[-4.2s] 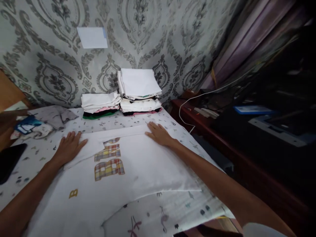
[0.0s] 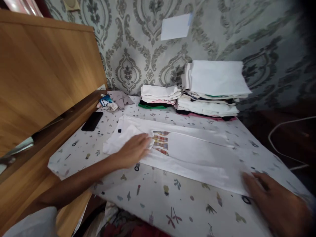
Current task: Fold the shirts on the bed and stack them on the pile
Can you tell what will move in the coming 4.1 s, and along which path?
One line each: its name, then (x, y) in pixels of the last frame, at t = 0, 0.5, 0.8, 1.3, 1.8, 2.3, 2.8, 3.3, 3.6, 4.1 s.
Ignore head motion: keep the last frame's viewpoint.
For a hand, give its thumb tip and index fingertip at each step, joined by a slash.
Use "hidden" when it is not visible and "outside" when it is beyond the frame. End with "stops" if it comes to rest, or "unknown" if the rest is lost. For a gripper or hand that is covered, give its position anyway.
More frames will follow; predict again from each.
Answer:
white shirt with plaid print: (170, 148) (170, 147) (168, 148) (168, 144) (169, 145) (165, 149) (163, 146) (162, 145) (161, 146) (165, 147)
left hand: (147, 148)/(150, 138) (146, 150)/(148, 137) (117, 131)/(119, 132) (113, 147)/(111, 145) (111, 146)/(110, 145) (133, 124)/(129, 117) (158, 124)/(157, 116) (240, 147)/(234, 138) (225, 132)/(229, 133) (222, 136)/(227, 137)

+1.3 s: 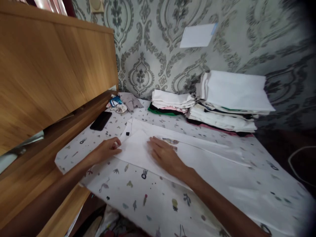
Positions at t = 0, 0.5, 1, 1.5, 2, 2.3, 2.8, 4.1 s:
white shirt with plaid print: (180, 155) (181, 155) (174, 158) (173, 155) (172, 153) (171, 154) (175, 157) (166, 152)
left hand: (122, 149)/(120, 147) (120, 148)/(119, 147) (142, 127)/(139, 120) (169, 131)/(167, 123) (259, 168)/(252, 156) (242, 148)/(245, 150) (238, 152)/(244, 154) (178, 131)/(179, 134)
right hand: (151, 151)/(146, 143) (145, 152)/(143, 141) (144, 153)/(143, 142) (258, 205)/(246, 187) (286, 223)/(291, 224) (288, 223)/(293, 232) (289, 219)/(296, 222) (180, 175)/(176, 174)

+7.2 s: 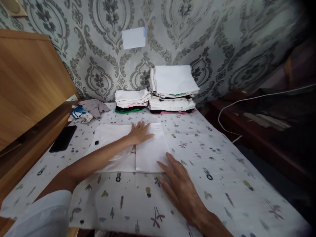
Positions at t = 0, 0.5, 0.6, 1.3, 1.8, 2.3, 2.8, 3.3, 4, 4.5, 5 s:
white shirt with plaid print: (131, 149) (133, 148) (133, 148) (111, 141) (108, 144) (106, 143) (108, 144) (106, 142) (107, 142) (106, 146) (106, 147)
left hand: (153, 134)/(149, 123) (154, 125)/(163, 126) (154, 125)/(160, 126) (108, 120)/(109, 115) (99, 125)/(98, 122) (113, 126)/(120, 122) (127, 121)/(129, 116) (123, 157)/(125, 156) (122, 156)/(123, 156) (109, 135)/(111, 137) (108, 134)/(111, 135)
right hand: (164, 176)/(160, 162) (168, 166)/(174, 173) (168, 167)/(174, 172) (104, 164)/(104, 165) (85, 165)/(85, 164) (85, 168)/(86, 160) (93, 167)/(91, 158) (126, 125)/(127, 124) (128, 123)/(132, 122) (120, 156)/(125, 155) (123, 167)/(121, 171)

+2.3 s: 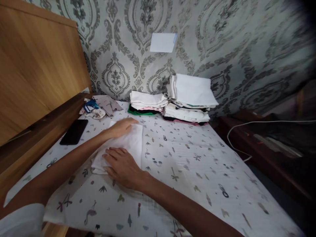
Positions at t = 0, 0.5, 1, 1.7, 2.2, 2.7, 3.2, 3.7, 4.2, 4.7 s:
white shirt with plaid print: (122, 145) (124, 146) (122, 144) (123, 144) (125, 149) (125, 150) (121, 153) stops
left hand: (129, 127)/(136, 124) (143, 124)/(144, 119) (142, 163)/(144, 163) (141, 161)/(142, 162) (130, 138)/(130, 139) (126, 136)/(127, 137) (132, 126)/(132, 125) (132, 125)/(133, 127) (132, 125)/(132, 126) (131, 125)/(131, 125)
right hand: (102, 170)/(102, 160) (111, 170)/(108, 159) (141, 128)/(142, 128) (143, 126)/(148, 126) (140, 162)/(143, 161) (142, 175)/(140, 178) (140, 129)/(139, 127) (142, 125)/(141, 126) (136, 125)/(136, 127) (136, 125)/(136, 127)

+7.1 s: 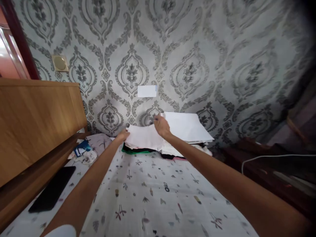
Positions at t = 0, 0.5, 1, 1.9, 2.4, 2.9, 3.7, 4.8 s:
gray shirt with black logos: (100, 142) (100, 142) (100, 142) (123, 185) (149, 232) (157, 235) (173, 214) (165, 170)
blue and white garment: (84, 151) (84, 151) (84, 152) (85, 141) (85, 149) (84, 153) stops
left hand: (133, 129)/(132, 128) (111, 146)/(113, 144) (98, 140)/(99, 140) (83, 133)/(82, 132) (92, 161)/(93, 159) (131, 219)/(144, 211) (151, 190)/(151, 176) (70, 162)/(69, 160)
right hand: (153, 120)/(152, 117) (136, 140)/(135, 134) (134, 140)/(136, 133) unknown

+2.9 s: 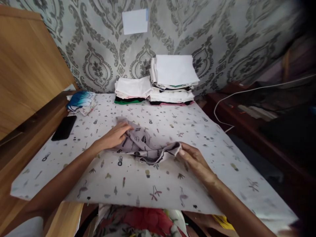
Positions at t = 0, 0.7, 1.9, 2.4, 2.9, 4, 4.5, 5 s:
gray shirt with black logos: (143, 144) (158, 135) (155, 102) (140, 62) (149, 151) (177, 83) (181, 20) (145, 141)
left hand: (125, 134)/(133, 131) (137, 118)/(138, 111) (64, 93)/(63, 95) outside (120, 155)/(116, 156) (82, 35)/(80, 31) (68, 34)/(69, 33) (103, 162)/(106, 163)
right hand: (175, 148)/(172, 149) (201, 136)/(202, 129) (315, 97)/outside (285, 61)/(301, 52) unknown

